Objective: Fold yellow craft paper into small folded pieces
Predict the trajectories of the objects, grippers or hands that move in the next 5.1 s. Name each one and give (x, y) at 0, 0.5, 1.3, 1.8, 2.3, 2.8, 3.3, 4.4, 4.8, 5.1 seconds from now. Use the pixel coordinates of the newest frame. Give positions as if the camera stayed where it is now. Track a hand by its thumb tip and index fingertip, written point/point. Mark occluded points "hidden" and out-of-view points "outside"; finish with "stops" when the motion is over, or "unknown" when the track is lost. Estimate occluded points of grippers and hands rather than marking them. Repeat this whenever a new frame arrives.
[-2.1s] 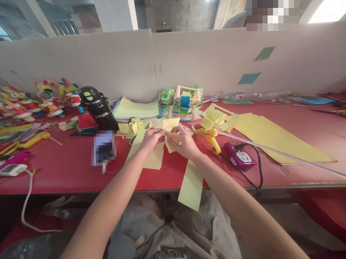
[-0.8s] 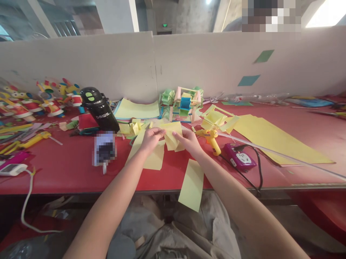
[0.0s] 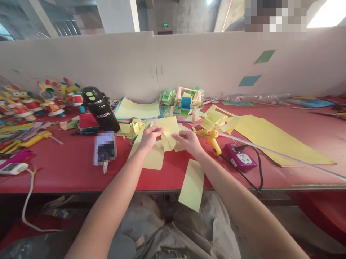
small square of yellow paper: (168, 132) (169, 130) (170, 134) (170, 135) (170, 140) (167, 141) (169, 147) (171, 145) stops
left hand: (165, 129)/(164, 131) (164, 126)/(162, 129) (166, 132)/(164, 131) (169, 134)/(169, 131) (169, 134)/(168, 135) (164, 125)/(167, 130) (175, 137)/(171, 137) (169, 137)/(173, 134) (172, 140)/(174, 133) (172, 137)/(172, 134)
right hand: (171, 134)/(182, 142) (174, 132)/(178, 137) (178, 130)/(178, 128) (177, 129)/(176, 128) (174, 133)/(173, 132) (177, 135)/(171, 133) (171, 136)/(172, 136) (173, 133)/(178, 138) stops

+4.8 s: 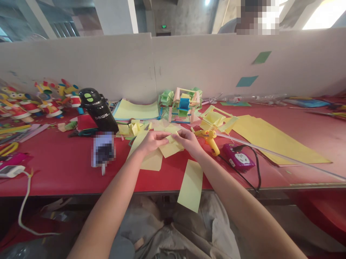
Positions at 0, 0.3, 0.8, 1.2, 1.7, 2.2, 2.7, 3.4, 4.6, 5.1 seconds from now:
left hand: (170, 141)/(172, 134) (171, 138)/(171, 135) (167, 134)/(166, 131) (167, 136)/(166, 133) (167, 136)/(167, 134) (168, 136)/(168, 134) (170, 136)/(167, 135) (168, 136)/(168, 134) (170, 139)/(170, 136) (168, 136)/(166, 132)
right hand: (172, 134)/(177, 138) (170, 135)/(176, 139) (173, 133)/(173, 135) (177, 130)/(177, 137) (178, 130)/(181, 138) (180, 130)/(181, 138) (178, 130)/(179, 137) (171, 136)/(171, 133) (169, 139)/(171, 137) (175, 131)/(176, 137)

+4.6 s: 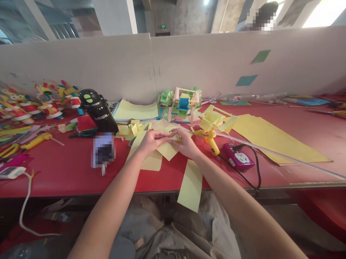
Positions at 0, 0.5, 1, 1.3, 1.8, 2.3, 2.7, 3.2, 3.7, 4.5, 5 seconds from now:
small square of yellow paper: (168, 147) (169, 143) (167, 143) (167, 141) (164, 141) (167, 145) (167, 147) (168, 144) stops
left hand: (170, 139)/(169, 137) (167, 136)/(166, 132) (165, 138)/(165, 134) (163, 136)/(163, 133) (159, 134)/(161, 131) (166, 137)/(166, 134) (168, 134)/(166, 137) (171, 137)/(171, 135) (171, 136)/(170, 137) stops
right hand: (168, 140)/(171, 137) (174, 131)/(176, 137) (172, 132)/(175, 140) (171, 133)/(174, 140) (171, 134)/(174, 140) (172, 134)/(175, 140) (170, 135)/(175, 142) (172, 134)/(176, 140) (174, 132)/(175, 138) stops

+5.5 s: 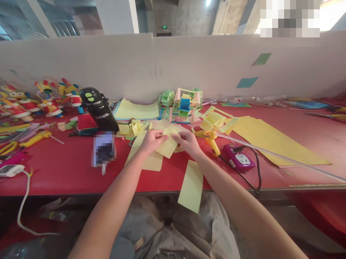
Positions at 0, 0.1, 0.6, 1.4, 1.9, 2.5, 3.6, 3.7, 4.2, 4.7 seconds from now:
left hand: (171, 136)/(169, 136) (171, 136)/(169, 136) (169, 137)/(166, 138) (166, 135)/(165, 122) (165, 134)/(168, 125) (164, 132)/(166, 128) (167, 136)/(167, 137) (166, 137)/(167, 138) (167, 138)/(168, 134) (167, 133)/(168, 134)
right hand: (172, 134)/(176, 141) (172, 134)/(179, 142) (174, 132)/(175, 141) (175, 131)/(175, 130) (176, 131)/(178, 130) (180, 130)/(179, 128) (175, 133)/(178, 128) (175, 134)/(177, 132) (172, 138)/(171, 137) (173, 142)/(165, 138)

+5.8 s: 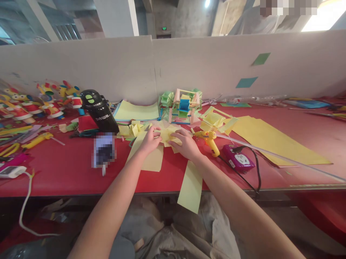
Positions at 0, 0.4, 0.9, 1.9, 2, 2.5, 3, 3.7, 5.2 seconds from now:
small square of yellow paper: (167, 135) (162, 129) (172, 133) (169, 135) (169, 136) (169, 138) (170, 137) stops
left hand: (163, 139)/(162, 129) (160, 132)/(157, 127) (170, 141)/(172, 131) (166, 136)/(170, 129) (168, 135)/(169, 129) (167, 140)/(169, 132) (169, 141)/(169, 129) (167, 139)/(168, 132) (170, 140)/(167, 135)
right hand: (169, 141)/(169, 137) (172, 135)/(178, 135) (175, 138)/(175, 141) (173, 136)/(171, 137) (171, 137)/(169, 137) (172, 146)/(169, 144) (174, 145)/(170, 144) (170, 141)/(170, 142) (170, 141)/(171, 141)

